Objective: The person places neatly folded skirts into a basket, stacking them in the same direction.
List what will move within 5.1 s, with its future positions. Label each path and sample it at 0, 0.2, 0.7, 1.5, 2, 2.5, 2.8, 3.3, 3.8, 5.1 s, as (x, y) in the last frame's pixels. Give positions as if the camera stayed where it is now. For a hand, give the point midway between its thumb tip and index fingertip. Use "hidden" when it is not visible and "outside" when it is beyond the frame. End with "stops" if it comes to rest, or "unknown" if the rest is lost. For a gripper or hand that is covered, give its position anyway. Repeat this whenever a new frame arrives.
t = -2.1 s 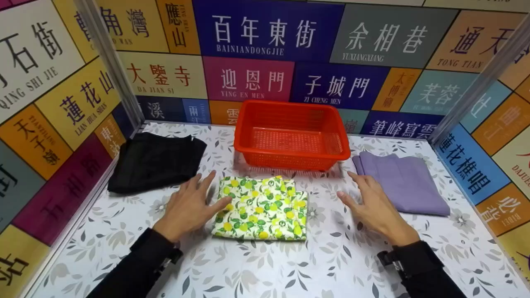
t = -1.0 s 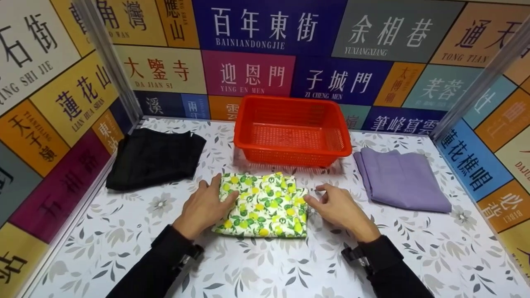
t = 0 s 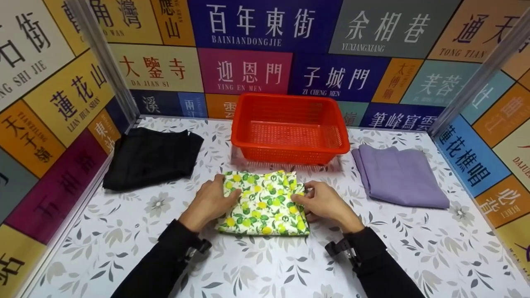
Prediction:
lemon-print folded skirt: (264, 204) (266, 205) (269, 205) (271, 205) (272, 201) (274, 195) (276, 185) (283, 156) (284, 133) (287, 134)
left hand: (236, 178) (238, 180) (244, 181) (249, 184) (251, 179) (249, 172) (249, 162) (255, 137) (260, 116) (267, 117)
right hand: (303, 187) (301, 188) (298, 187) (302, 185) (302, 181) (307, 175) (309, 168) (316, 141) (316, 115) (319, 118)

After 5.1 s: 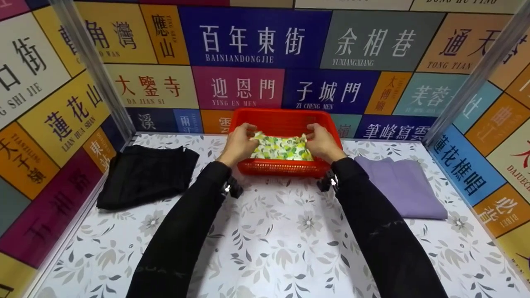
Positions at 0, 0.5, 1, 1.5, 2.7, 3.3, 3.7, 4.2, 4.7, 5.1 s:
purple folded skirt: (402, 187) (402, 187) (402, 187) (402, 187) (391, 186) (387, 187) (375, 192) (363, 200) (362, 205) (361, 209)
left hand: (261, 131) (264, 132) (262, 140) (287, 164) (330, 187) (338, 187) (339, 188) (336, 193) (332, 206) (329, 212)
right hand: (313, 132) (313, 131) (326, 134) (355, 145) (411, 177) (401, 185) (389, 189) (378, 195) (389, 200) (391, 203)

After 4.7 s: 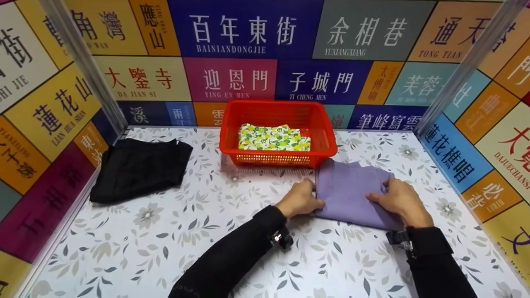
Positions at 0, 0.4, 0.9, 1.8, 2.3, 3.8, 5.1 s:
purple folded skirt: (354, 193) (353, 197) (341, 203) (307, 206) (299, 206) (295, 202) (282, 135)
left hand: (325, 196) (322, 200) (310, 209) (284, 206) (282, 202) (272, 186) (260, 123)
right hand: (381, 188) (383, 191) (374, 191) (331, 192) (323, 189) (320, 180) (314, 120)

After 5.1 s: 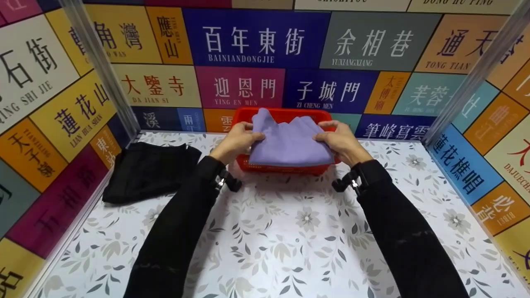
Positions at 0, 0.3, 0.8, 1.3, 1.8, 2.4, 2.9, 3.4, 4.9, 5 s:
black folded skirt: (152, 172) (152, 172) (152, 172) (152, 172) (152, 172) (152, 172) (152, 172) (154, 170) (179, 181) (183, 183)
left hand: (267, 129) (264, 124) (262, 129) (263, 131) (243, 132) (198, 141) (167, 151) (139, 157) (162, 175) (165, 177)
right hand: (320, 128) (315, 124) (308, 134) (313, 135) (315, 137) (313, 157) (303, 177) (285, 185) (246, 184) (246, 185)

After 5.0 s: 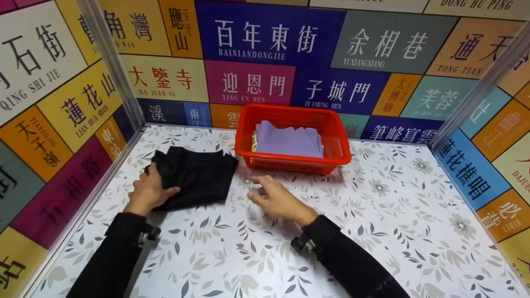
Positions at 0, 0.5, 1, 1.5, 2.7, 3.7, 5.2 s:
black folded skirt: (191, 178) (212, 190) (227, 199) (243, 201) (276, 210) (284, 204) (289, 146)
left hand: (171, 171) (189, 180) (207, 188) (221, 183) (258, 194) (264, 185) (265, 133)
right hand: (253, 182) (254, 197) (257, 186) (276, 189) (306, 198) (312, 198) (319, 140)

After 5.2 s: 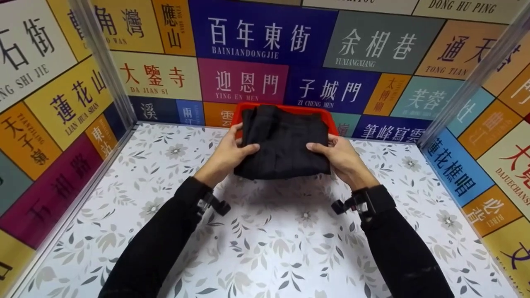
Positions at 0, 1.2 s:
black folded skirt: (282, 143) (284, 130)
left hand: (258, 131) (262, 118)

